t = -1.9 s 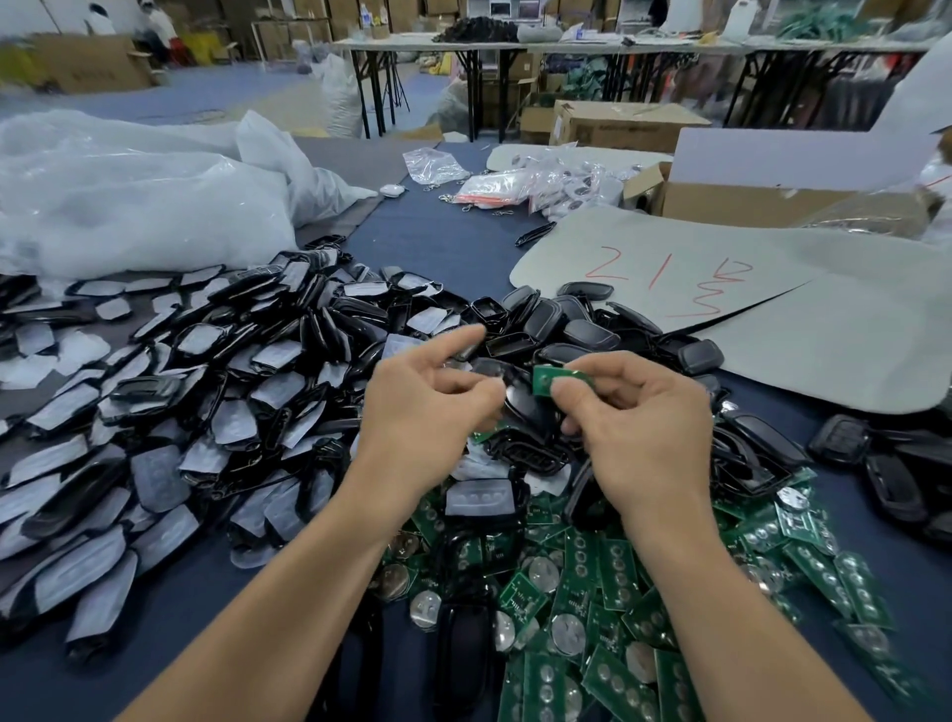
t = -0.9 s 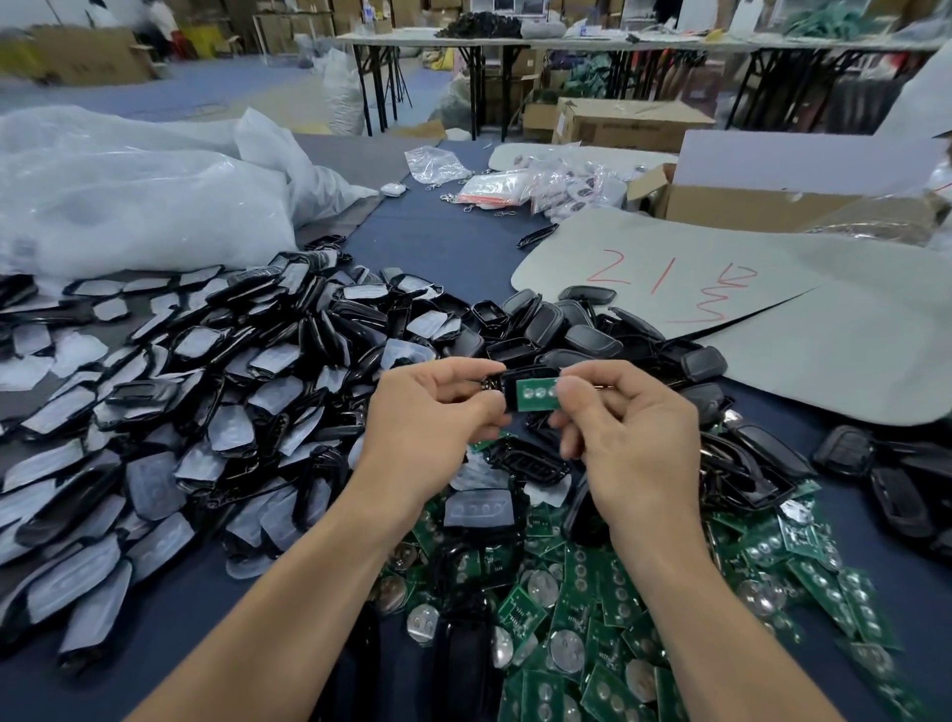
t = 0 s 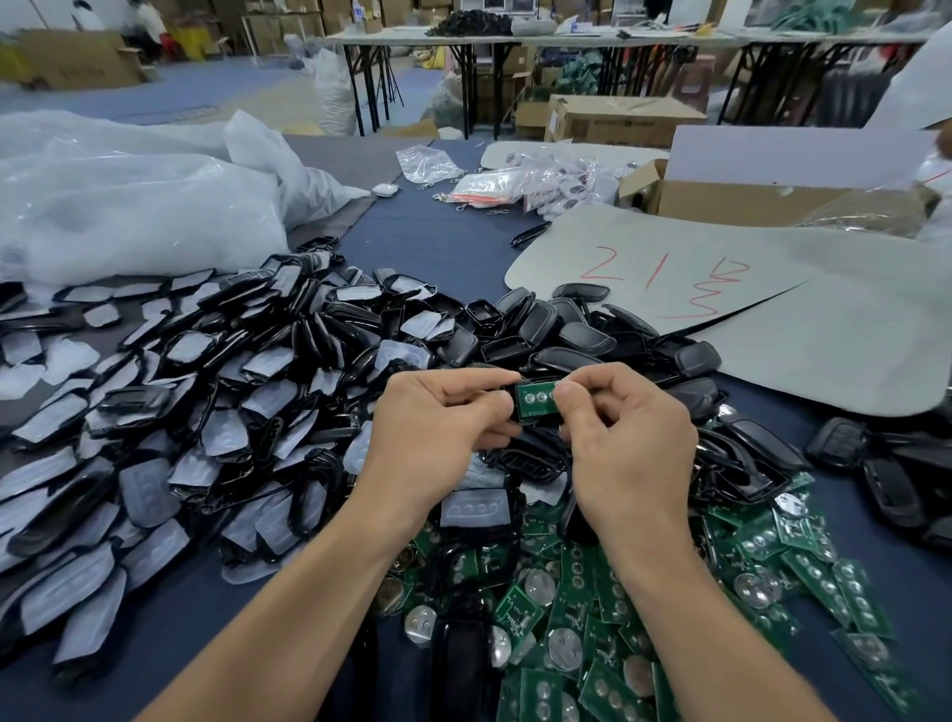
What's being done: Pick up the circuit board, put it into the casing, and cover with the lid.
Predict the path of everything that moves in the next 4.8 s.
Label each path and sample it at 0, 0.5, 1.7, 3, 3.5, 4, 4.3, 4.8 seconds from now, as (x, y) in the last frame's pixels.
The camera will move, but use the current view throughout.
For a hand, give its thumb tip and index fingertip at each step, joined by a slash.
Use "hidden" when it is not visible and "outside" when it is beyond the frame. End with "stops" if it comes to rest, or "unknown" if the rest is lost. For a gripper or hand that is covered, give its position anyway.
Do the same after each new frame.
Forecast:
green circuit board: (537, 399) (520, 407) (526, 412) (222, 288) (204, 305) (237, 312) (314, 317) (474, 389)
black key fob casing: (521, 392) (511, 398) (521, 401) (219, 282) (202, 301) (236, 307) (312, 314) (469, 385)
black key fob lid with gray lining: hidden hidden hidden hidden hidden hidden (490, 450) (483, 430)
left hand: (505, 396)/(521, 373) (517, 412)/(512, 384) (512, 406)/(523, 395) (228, 312)/(231, 305) (209, 328)/(202, 323) (239, 329)/(232, 328) (309, 338)/(304, 332) (463, 401)/(465, 396)
right hand: (562, 380)/(561, 393) (532, 389)/(547, 407) (541, 394)/(529, 404) (318, 396)/(300, 396) (345, 341)/(331, 344) (356, 352)/(343, 361) (513, 456)/(504, 444) (517, 424)/(513, 429)

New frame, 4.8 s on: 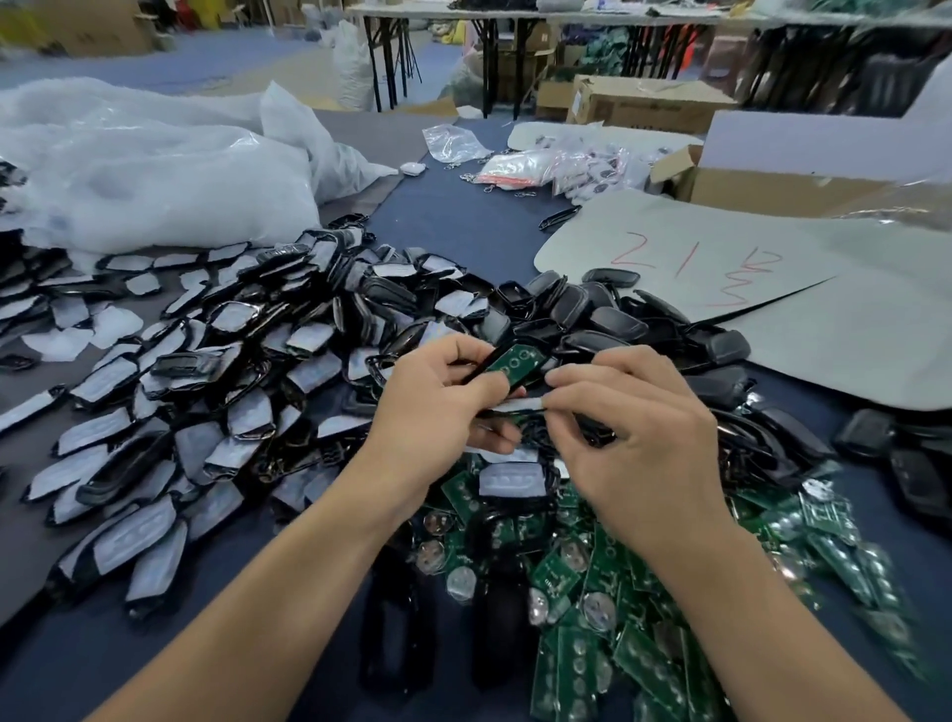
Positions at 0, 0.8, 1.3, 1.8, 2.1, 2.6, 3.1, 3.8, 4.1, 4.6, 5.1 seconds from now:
green circuit board: (513, 366) (502, 357) (512, 343) (510, 348) (515, 350) (512, 354) (498, 349) (500, 344) (513, 361) (526, 373) hidden
black key fob casing: (509, 362) (498, 352) (509, 340) (506, 345) (511, 347) (507, 351) (496, 346) (499, 341) (510, 355) (522, 368) (536, 381)
black key fob lid with gray lining: (524, 405) (524, 376) (538, 374) (533, 381) (519, 447) (528, 426) (522, 422) (549, 387) (553, 385) (550, 383) (549, 377)
left hand: (502, 377)/(505, 373) (492, 370)/(489, 356) (506, 349)/(510, 325) (507, 354)/(505, 338) (504, 359)/(512, 346) (502, 368)/(509, 358) (495, 365)/(503, 356) (499, 365)/(512, 358) (511, 366)/(517, 360) (526, 381)/(512, 361) (537, 409)/(554, 375)
right hand: (556, 400)/(553, 405) (537, 404)/(552, 340) (542, 404)/(525, 364) (526, 404)/(525, 376) (523, 404)/(524, 393) (544, 390)/(552, 373) (527, 413)/(514, 402) (522, 414)/(551, 408) (543, 403)/(569, 373) (541, 404)/(563, 358) (544, 404)/(562, 361)

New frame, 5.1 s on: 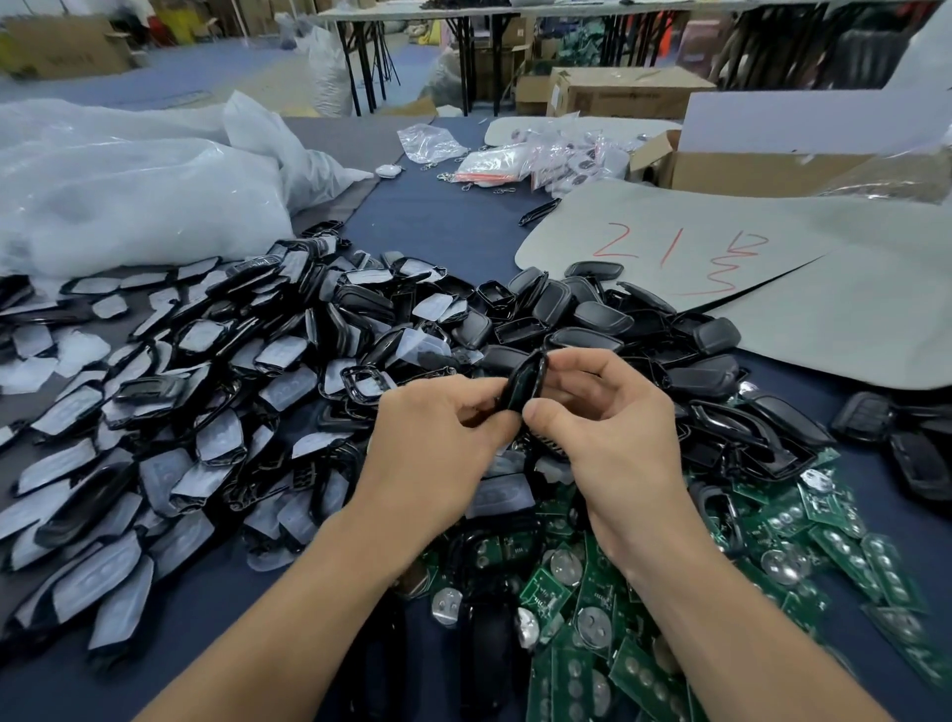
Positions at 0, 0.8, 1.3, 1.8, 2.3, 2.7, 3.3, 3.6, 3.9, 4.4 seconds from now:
black key fob casing: (516, 386) (527, 411) (513, 399) (515, 394) (521, 401) (515, 396) (524, 405) (526, 390) (532, 394) (505, 361)
black key fob lid with gray lining: (530, 381) (536, 407) (513, 388) (515, 386) (521, 394) (515, 390) (524, 399) (526, 381) (533, 388) (505, 356)
left hand: (520, 415)/(535, 379) (514, 395)/(528, 365) (513, 393)/(523, 366) (516, 399)/(527, 370) (508, 393)/(511, 374) (521, 411)/(523, 362) (525, 415)/(535, 379) (525, 401)/(522, 369) (533, 411)/(531, 370) (491, 368)/(507, 353)
right hand: (526, 410)/(542, 364) (522, 436)/(499, 372) (542, 386)/(533, 364) (532, 403)/(527, 370) (536, 414)/(528, 373) (535, 406)/(533, 374) (524, 409)/(530, 385) (527, 414)/(529, 361) (530, 409)/(531, 378) (536, 393)/(527, 373)

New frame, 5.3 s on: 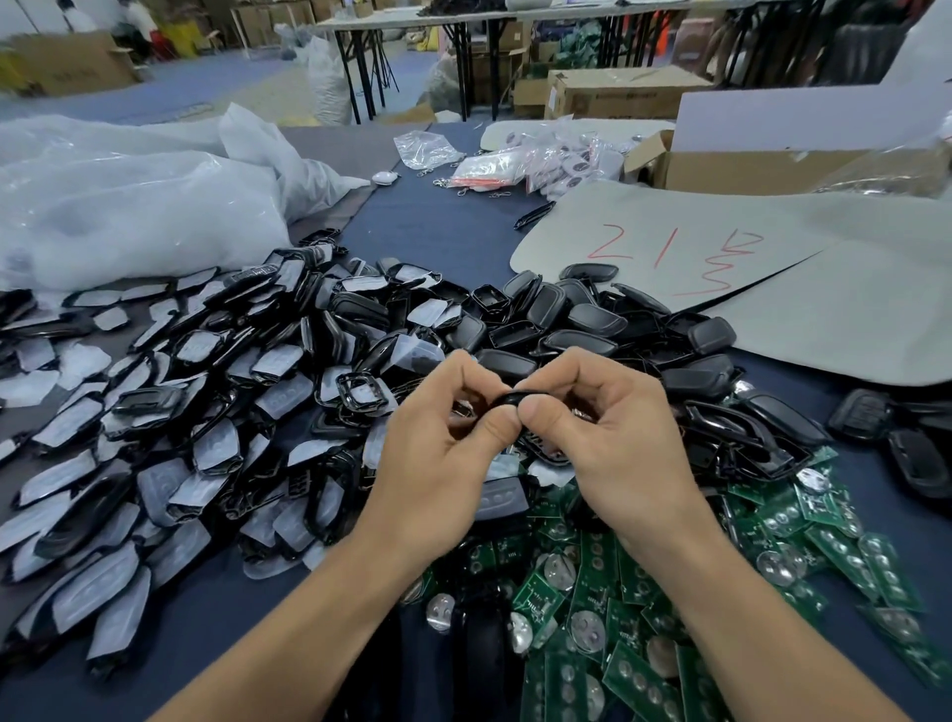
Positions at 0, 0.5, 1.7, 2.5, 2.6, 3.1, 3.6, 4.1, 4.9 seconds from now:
black key fob casing: (515, 402) (507, 400) (508, 398) (950, 224) outside (879, 400) stops
black key fob lid with gray lining: (515, 397) (506, 394) (508, 393) (950, 221) outside (878, 395) stops
black key fob frame: hidden hidden hidden hidden hidden (537, 438) (541, 424) (547, 404) (480, 397)
left hand: (526, 402)/(517, 400) (512, 394)/(511, 395) (517, 424)/(520, 377) (496, 396)/(501, 358) (495, 399)/(499, 360) (530, 446)/(544, 415) (499, 397)/(504, 408) (522, 377)/(508, 336) (474, 401)/(479, 362)
right hand: (514, 404)/(517, 403) (521, 416)/(517, 388) (519, 418)/(523, 400) (654, 326)/(661, 298) (614, 380)/(605, 339) (564, 429)/(559, 397) (602, 382)/(582, 373) (532, 396)/(521, 375) (516, 432)/(505, 421)

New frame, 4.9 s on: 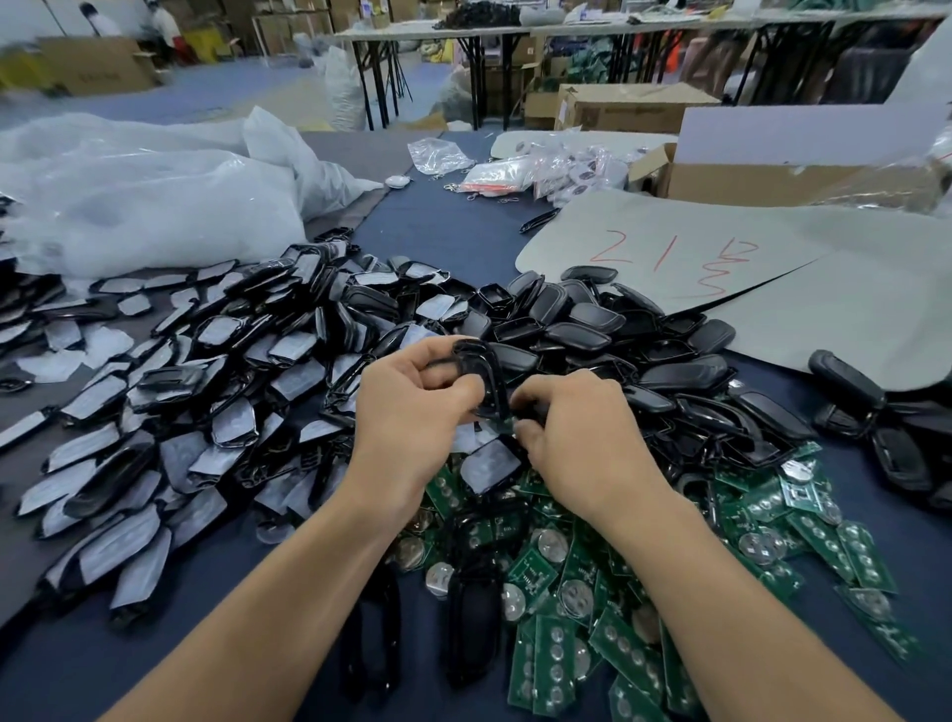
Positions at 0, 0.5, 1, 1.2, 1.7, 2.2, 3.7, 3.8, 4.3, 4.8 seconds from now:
black key fob frame: (482, 383) (451, 384) (445, 381) hidden hidden hidden hidden hidden hidden hidden
green circuit board: hidden (632, 359) (627, 381) (617, 371) (577, 377) (538, 386) (520, 399) (516, 400) stops
black key fob casing: hidden (594, 378) (574, 384) (541, 370) (495, 368) (508, 373) (512, 389) stops
left hand: (477, 386)/(482, 349) (440, 375)/(462, 348) (451, 370)/(463, 335) (516, 399)/(535, 340) (490, 383)/(502, 351) (497, 386)/(497, 362) (512, 414)/(521, 376) (510, 413)/(514, 376) (514, 419)/(531, 376) (507, 415)/(530, 378)
right hand: (515, 418)/(505, 408) (653, 359)/(617, 348) (585, 386)/(584, 380) (554, 376)/(553, 359) (571, 390)/(541, 360) (545, 385)/(534, 363) (523, 387)/(525, 371) (518, 386)/(519, 373) (524, 383)/(528, 386) (518, 388)/(526, 385)

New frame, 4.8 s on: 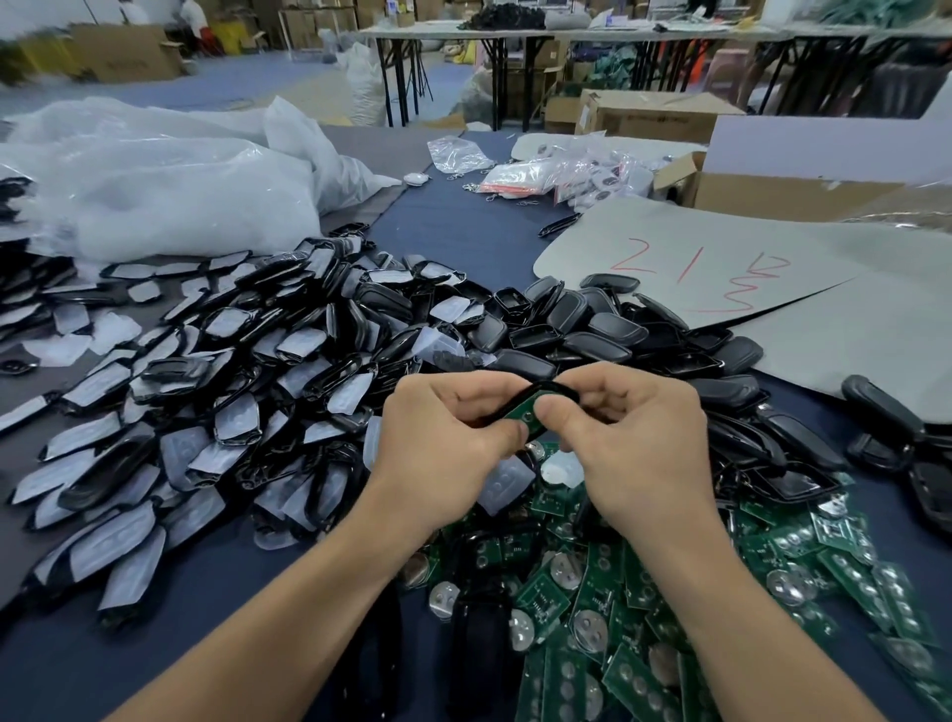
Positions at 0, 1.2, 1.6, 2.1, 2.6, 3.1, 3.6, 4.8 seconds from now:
green circuit board: (530, 415) (484, 384) (488, 403) (474, 404) (465, 381) (457, 383) (470, 404) hidden
black key fob casing: (528, 403) (480, 383) (485, 402) (471, 402) (465, 396) (457, 395) (467, 403) (506, 405)
black key fob lid with gray lining: (506, 484) (542, 409) (554, 408) (538, 427) (523, 397) (517, 391) (533, 391) (518, 402)
left hand: (523, 427)/(551, 390) (487, 397)/(497, 366) (495, 428)/(556, 382) (506, 426)/(545, 410) (508, 412)/(494, 434) (504, 394)/(497, 412) (497, 340)/(515, 394) (487, 387)/(512, 367)
right hand: (536, 400)/(545, 398) (550, 404)/(558, 394) (560, 407)/(568, 398) (528, 423)/(527, 421) (533, 409)/(529, 393) (500, 426)/(543, 385) (507, 433)/(531, 374) (516, 435)/(508, 373)

